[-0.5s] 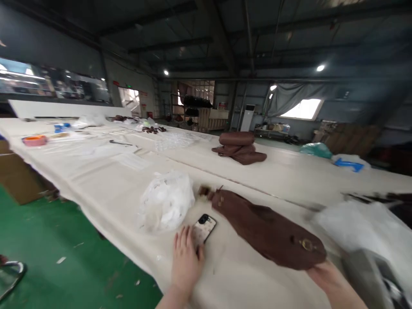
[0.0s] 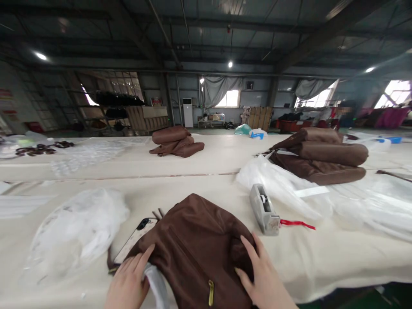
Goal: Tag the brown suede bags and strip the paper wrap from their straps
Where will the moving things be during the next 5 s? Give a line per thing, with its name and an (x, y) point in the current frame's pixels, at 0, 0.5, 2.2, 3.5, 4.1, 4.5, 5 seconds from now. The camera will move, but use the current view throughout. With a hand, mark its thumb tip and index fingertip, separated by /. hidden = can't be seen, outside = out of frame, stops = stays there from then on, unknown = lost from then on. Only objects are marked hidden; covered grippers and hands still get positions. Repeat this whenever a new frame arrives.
brown suede bag: (193, 253) (208, 253) (191, 260) (208, 247) (210, 248) (211, 245) (206, 250)
small white paper sleeve: hidden hidden hidden (219, 263) (222, 256) (224, 257) (221, 266)
left hand: (140, 272)/(153, 247) (185, 281)/(190, 263) (73, 256)/(81, 252) (219, 261)/(222, 268) (224, 257)/(227, 269) (224, 258)/(228, 265) (220, 266)/(227, 265)
right hand: (245, 266)/(244, 237) (235, 230)/(229, 218) (222, 258)/(220, 239) (231, 261)/(229, 265) (230, 270)/(225, 268) (230, 261)/(229, 270) (228, 249)/(227, 264)

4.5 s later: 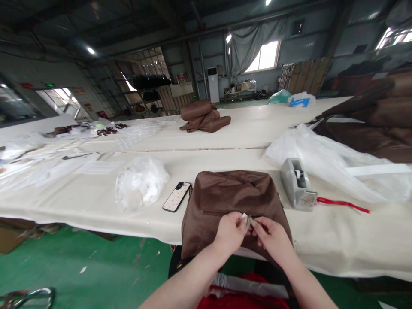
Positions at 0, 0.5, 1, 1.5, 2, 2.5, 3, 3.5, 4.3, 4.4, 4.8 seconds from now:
piece of clear tape: hidden hidden hidden hidden (318, 188) (310, 198) (247, 220) (244, 224) hidden hidden hidden
left hand: (246, 220)/(249, 226) (242, 225)/(248, 226) (241, 221)/(246, 223) (240, 223)/(244, 219) (243, 218)/(241, 223) (241, 221)/(240, 224) (236, 224)/(238, 214) (240, 225)/(246, 226) (239, 226)/(244, 224) (239, 228)/(247, 222) (245, 213)/(247, 213)
right hand: (251, 223)/(250, 230) (250, 213)/(248, 225) (246, 219)/(247, 228) (244, 216)/(246, 226) (312, 188)/(311, 190) (311, 201)/(310, 204) (251, 219)/(254, 228) (242, 224)/(242, 232) (244, 222)/(250, 233) (244, 222)/(251, 234) (242, 227)/(247, 232)

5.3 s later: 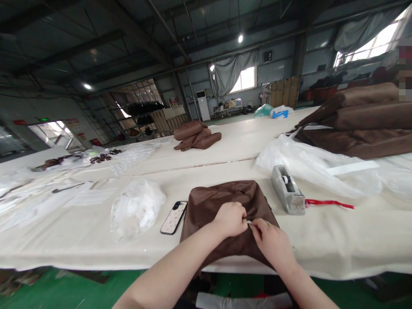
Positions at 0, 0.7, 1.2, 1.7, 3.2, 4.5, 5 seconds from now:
brown suede bag: (224, 216) (225, 217) (229, 218) (224, 210) (250, 215) (234, 208) (234, 209)
long white paper sleeve: (352, 167) (352, 167) (352, 167) (352, 167) (352, 167) (253, 202) (230, 223)
left hand: (244, 221)/(244, 221) (243, 217)/(242, 210) (220, 214)/(217, 199) (220, 214)/(216, 202) (229, 220)/(226, 202) (216, 220)/(225, 216) unknown
right hand: (254, 226)/(254, 230) (256, 232)/(255, 236) (246, 224)/(239, 223) (244, 222)/(241, 224) (275, 207)/(277, 201) (266, 223)/(257, 209) (236, 226)/(230, 218)

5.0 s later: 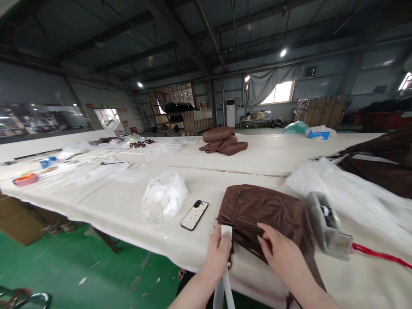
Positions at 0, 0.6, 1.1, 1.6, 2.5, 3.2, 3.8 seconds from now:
long white paper sleeve: (258, 238) (219, 256) (227, 262) (227, 263) (225, 268) (236, 278) (255, 256)
right hand: (264, 244)/(257, 233) (267, 251)/(269, 256) (273, 252)/(276, 248) (271, 246)/(274, 242) (268, 253)/(270, 249) (275, 256)/(265, 237) (282, 249)/(271, 230)

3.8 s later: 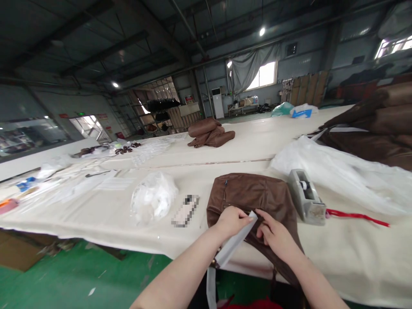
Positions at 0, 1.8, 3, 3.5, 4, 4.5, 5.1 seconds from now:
brown suede bag: (252, 206) (237, 201) (239, 208) (239, 206) (243, 206) stops
long white paper sleeve: (236, 239) hidden (245, 220) (247, 220) (241, 233) (239, 254) (235, 260)
piece of clear tape: hidden hidden (310, 196) (327, 220) (249, 220) (248, 224) hidden
left hand: (253, 219)/(248, 228) (240, 221)/(250, 217) (243, 221)/(244, 229) (244, 221)/(245, 230) (245, 226)/(250, 233) (246, 218)/(247, 232) (245, 224)/(248, 234)
right hand: (264, 228)/(255, 212) (250, 207)/(255, 222) (314, 194)/(313, 201) (328, 220)/(330, 231) (249, 221)/(256, 230) (250, 229)/(250, 232) (249, 226)/(251, 233)

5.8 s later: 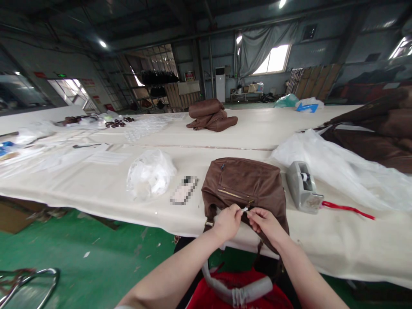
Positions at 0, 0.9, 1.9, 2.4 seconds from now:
brown suede bag: (245, 193) (244, 193) (238, 180) (231, 178)
long white paper sleeve: (229, 232) (235, 223) hidden hidden
left hand: (242, 212)/(242, 217) (258, 243)/(259, 242) (247, 207)/(248, 191) (239, 202)/(244, 189)
right hand: (247, 213)/(250, 220) (273, 227)/(275, 242) (278, 260)/(280, 277) (376, 182)/(365, 179)

